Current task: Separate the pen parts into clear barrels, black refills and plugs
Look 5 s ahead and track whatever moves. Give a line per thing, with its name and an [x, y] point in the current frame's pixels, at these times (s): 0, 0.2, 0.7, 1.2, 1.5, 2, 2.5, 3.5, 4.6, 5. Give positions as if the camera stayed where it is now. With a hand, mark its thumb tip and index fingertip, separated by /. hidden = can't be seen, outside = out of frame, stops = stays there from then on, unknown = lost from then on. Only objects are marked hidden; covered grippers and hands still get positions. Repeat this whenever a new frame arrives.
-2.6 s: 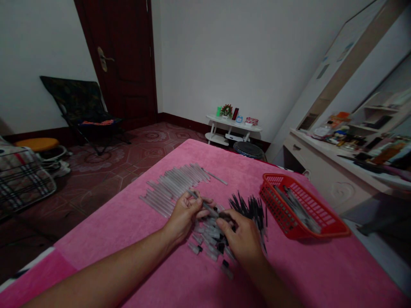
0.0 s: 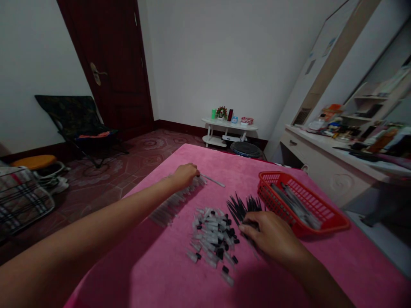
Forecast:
clear pen barrel: [214, 181] [214, 181] [226, 187] [208, 185] [193, 184] [205, 198] [208, 205] stops
left hand: [191, 178]/[199, 178] [209, 180]/[212, 180] [228, 192]/[230, 190] [214, 233]/[219, 230] [197, 188]/[196, 198] [200, 189]/[200, 188] [203, 195]/[200, 193] [203, 196]/[201, 196] stops
right hand: [243, 226]/[244, 232] [241, 226]/[243, 232] [243, 214]/[241, 206] [226, 231]/[231, 244] [244, 214]/[241, 216] [221, 223]/[217, 216] [224, 214]/[227, 230] [223, 218]/[225, 229] [222, 220]/[223, 229] [222, 221]/[222, 225]

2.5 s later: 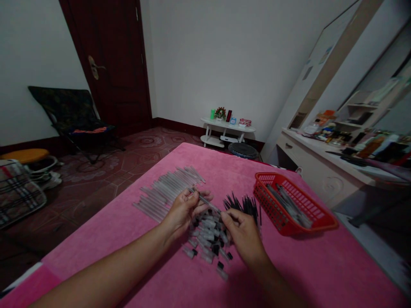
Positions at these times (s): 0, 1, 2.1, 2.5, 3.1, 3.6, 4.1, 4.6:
clear pen barrel: [207, 203] [205, 203] [206, 205] [206, 205] [205, 204] [194, 193] [197, 196] [186, 184]
black pen refill: hidden hidden hidden hidden hidden [225, 216] [220, 237] [245, 222]
left hand: [202, 193]/[199, 192] [201, 194]/[199, 195] [203, 196]/[201, 196] [203, 196]/[201, 196] [203, 197]/[201, 197] [194, 187]/[192, 189] [199, 191]/[197, 191] [184, 174]/[184, 177]
right hand: [222, 212]/[223, 227] [221, 216]/[222, 226] [219, 218]/[220, 227] [219, 219]/[218, 223] [218, 221]/[219, 226] [228, 215]/[227, 219] [228, 248]/[230, 255] [247, 226]/[258, 235]

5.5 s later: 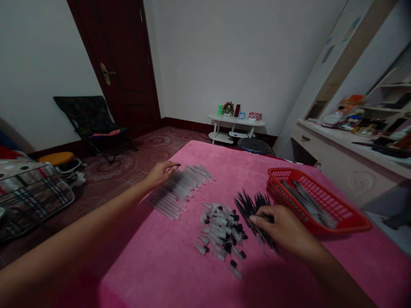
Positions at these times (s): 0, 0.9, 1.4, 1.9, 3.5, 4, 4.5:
clear pen barrel: hidden hidden hidden hidden [306, 173] [228, 219] [227, 226]
left hand: [179, 169]/[182, 167] [165, 173]/[171, 165] [203, 211]/[210, 197] [235, 246]/[239, 213] [225, 222]/[233, 201] [220, 229]/[230, 222] [222, 232]/[217, 235]
right hand: [251, 217]/[261, 230] [246, 218]/[252, 229] [255, 222]/[247, 222] [251, 230]/[245, 233] [319, 188]/[320, 188] [226, 227]/[227, 234] [231, 235]/[234, 241]

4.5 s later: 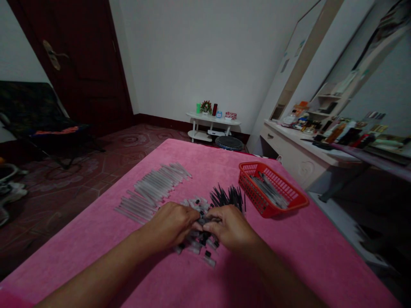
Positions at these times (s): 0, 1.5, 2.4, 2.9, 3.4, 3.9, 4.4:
clear pen barrel: [202, 220] [189, 203] [187, 202] [184, 200] [185, 202] [171, 191] [172, 192]
left hand: [197, 226]/[192, 229] [187, 194]/[179, 192] [185, 195]/[179, 193] [181, 193]/[176, 192] [183, 194]/[179, 194] [169, 183]/[166, 184] [172, 187]/[168, 185]
right hand: [205, 227]/[208, 232] [202, 211]/[205, 218] [203, 213]/[204, 221] [204, 216]/[206, 216] [200, 213]/[202, 217] [244, 231]/[247, 235] [238, 221]/[246, 224]

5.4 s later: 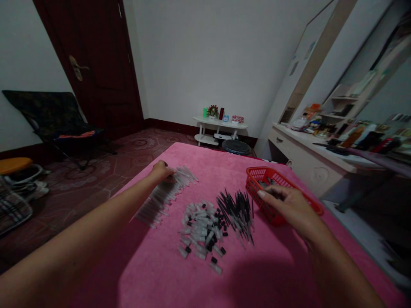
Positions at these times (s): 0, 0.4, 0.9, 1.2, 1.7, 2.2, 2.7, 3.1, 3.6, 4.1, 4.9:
clear pen barrel: hidden hidden hidden hidden [274, 174] [212, 217] [190, 181] [201, 201] stops
left hand: [178, 172]/[171, 165] [177, 175]/[173, 168] [206, 200]/[205, 197] [210, 208]/[210, 206] [209, 209]/[215, 202] [206, 217]/[213, 212] [192, 182]/[193, 192] [197, 191]/[196, 189] [201, 195]/[198, 193] stops
right hand: [259, 191]/[260, 199] [235, 222]/[229, 225] [261, 189]/[257, 188] [282, 203]/[284, 203] [280, 188]/[281, 190] [215, 219]/[223, 234] [231, 210]/[229, 212] [209, 218]/[208, 222] [212, 216]/[212, 220] [214, 213]/[215, 225] [212, 215]/[214, 216]

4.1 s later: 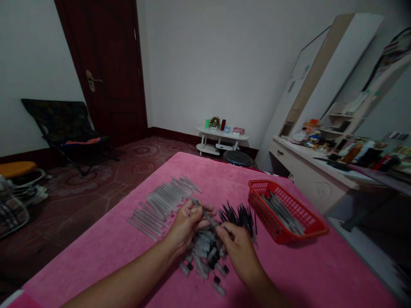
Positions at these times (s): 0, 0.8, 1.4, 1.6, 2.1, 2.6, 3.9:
clear pen barrel: [207, 217] [207, 216] [207, 216] [207, 216] [200, 210] [191, 199] [186, 196]
black pen refill: hidden hidden hidden hidden [217, 226] [214, 237] [244, 227]
left hand: [206, 208]/[202, 206] [206, 207]/[202, 207] [207, 209]/[203, 208] [207, 208]/[203, 208] [198, 201]/[197, 202] [194, 195]/[192, 197] [190, 192]/[188, 194]
right hand: [217, 227]/[218, 241] [215, 230]/[217, 231] [213, 229]/[216, 238] [216, 226]/[215, 238] [220, 230]/[219, 240] [216, 250]/[220, 256] [244, 228]/[254, 237]

